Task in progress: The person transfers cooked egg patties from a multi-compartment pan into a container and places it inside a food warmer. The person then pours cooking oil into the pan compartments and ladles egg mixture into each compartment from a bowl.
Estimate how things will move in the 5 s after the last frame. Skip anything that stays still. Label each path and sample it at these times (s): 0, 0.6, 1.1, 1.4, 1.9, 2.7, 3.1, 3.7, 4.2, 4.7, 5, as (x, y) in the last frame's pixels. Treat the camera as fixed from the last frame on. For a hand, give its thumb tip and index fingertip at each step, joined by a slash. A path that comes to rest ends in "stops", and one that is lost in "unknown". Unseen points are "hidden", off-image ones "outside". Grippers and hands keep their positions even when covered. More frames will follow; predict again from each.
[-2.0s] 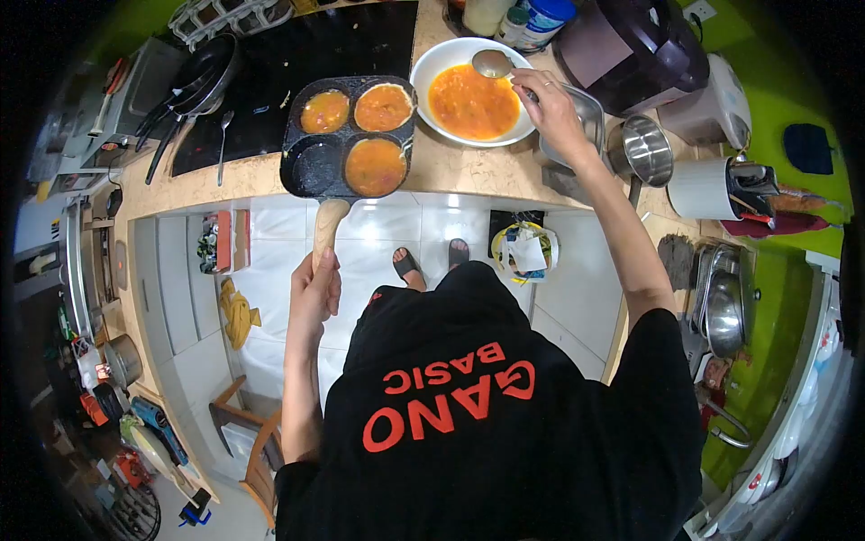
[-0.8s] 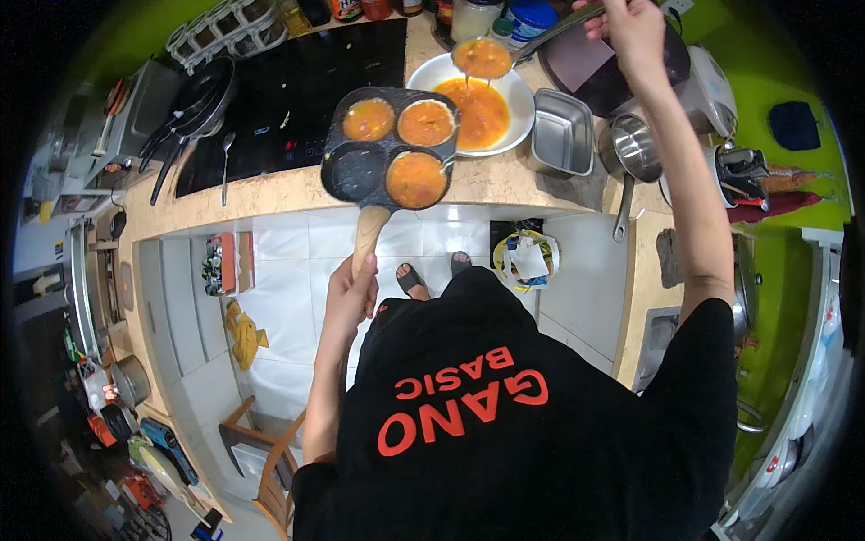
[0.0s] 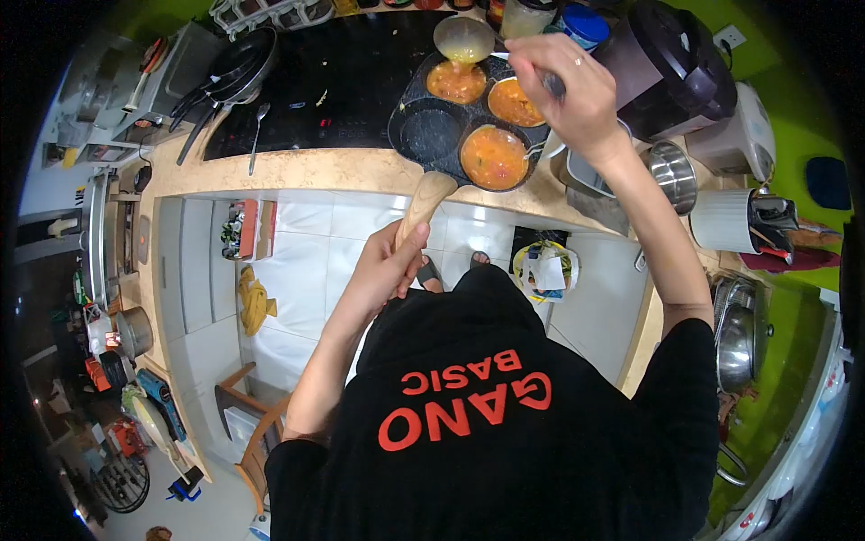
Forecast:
four-compartment frying pan with wooden handle: (473, 119) (436, 113) (360, 133) (362, 132) (404, 109) (456, 101) (445, 91) (397, 105) (376, 105) (395, 100) (423, 96)
metal ladle: (492, 53) (564, 52) (551, 115) (523, 144) (552, 119) (453, 85) (430, 88) (553, 105) (509, 120) (540, 131) (561, 71)
left hand: (426, 223)/(424, 250) (392, 215)/(402, 240) (339, 241)/(354, 260) (343, 240)/(357, 257) (379, 206)/(387, 227) (437, 179)/(433, 211) (415, 182)/(419, 212) (367, 196)/(376, 219) (353, 207)/(366, 226) (372, 194)/(381, 217) (406, 179)/(409, 206)
right hand: (513, 64)/(524, 56) (660, 68)/(641, 62) (566, 130)/(567, 128) (587, 137)/(574, 141) (623, 92)/(608, 99) (505, 55)/(503, 55) (479, 100)/(482, 96) (586, 115)/(582, 115) (552, 117)/(546, 121) (615, 107)/(598, 114) (663, 24)/(646, 32)

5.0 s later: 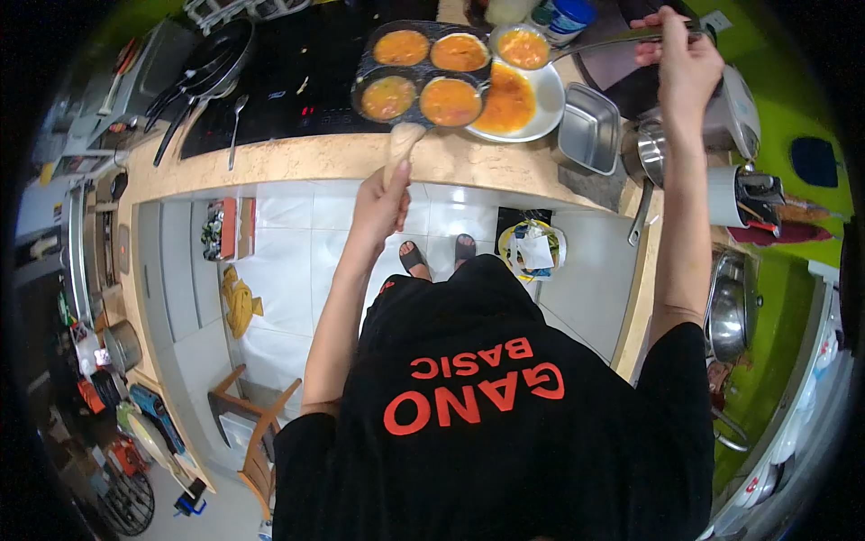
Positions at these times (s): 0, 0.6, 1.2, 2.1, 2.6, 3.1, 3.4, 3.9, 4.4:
four-compartment frying pan with wooden handle: (422, 74) (440, 75) (420, 73) (382, 82) (407, 81) (445, 76) (449, 68) (443, 67) (430, 70)
metal ladle: (565, 50) (427, 54) (548, 38) (516, 120) (558, 75) (476, 32) (445, 51) (435, 50) (596, 39)
left hand: (405, 160)/(408, 188) (424, 159)/(426, 191) (404, 160)/(407, 191) (367, 183)/(378, 205) (385, 171)/(391, 196) (421, 161)/(421, 191) (423, 153)/(423, 186) (414, 160)/(418, 189) (397, 176)/(404, 201)
right hand: (668, 11)/(649, 18) (467, 99)/(477, 92) (663, 72)/(640, 65) (586, 104)/(570, 110) (643, 40)/(627, 46) outside (465, 72)/(477, 63) (530, 48)/(517, 49) (697, 99)/(669, 86)

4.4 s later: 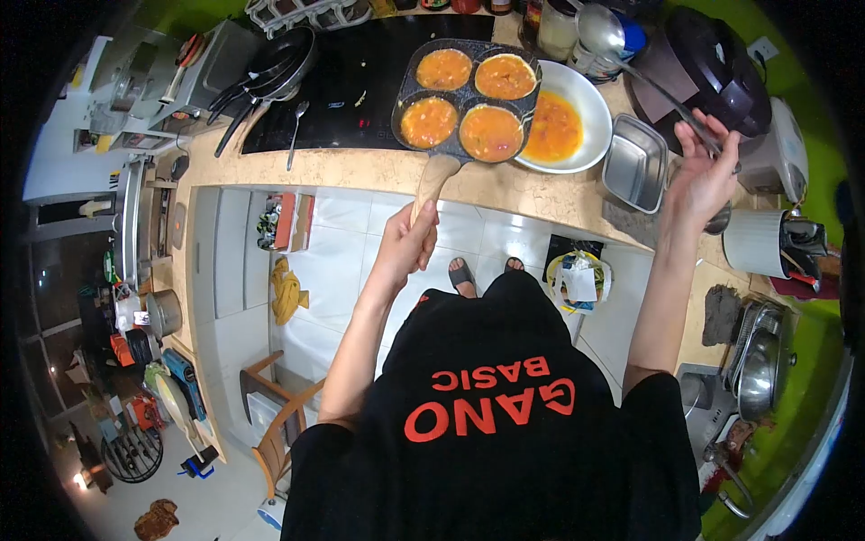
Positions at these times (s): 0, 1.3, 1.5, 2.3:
four-compartment frying pan with wooden handle: (466, 100) (411, 98) (398, 76) (397, 49)
metal ladle: (630, 70) (591, 132) (580, 123) (551, 124)
left hand: (430, 202)/(437, 225) (376, 186)/(384, 206) (360, 147)/(365, 166) (348, 92)/(347, 107)
right hand: (733, 136)/(705, 121) (645, 163)/(635, 158) (633, 155)/(622, 153) (576, 168)/(575, 165)

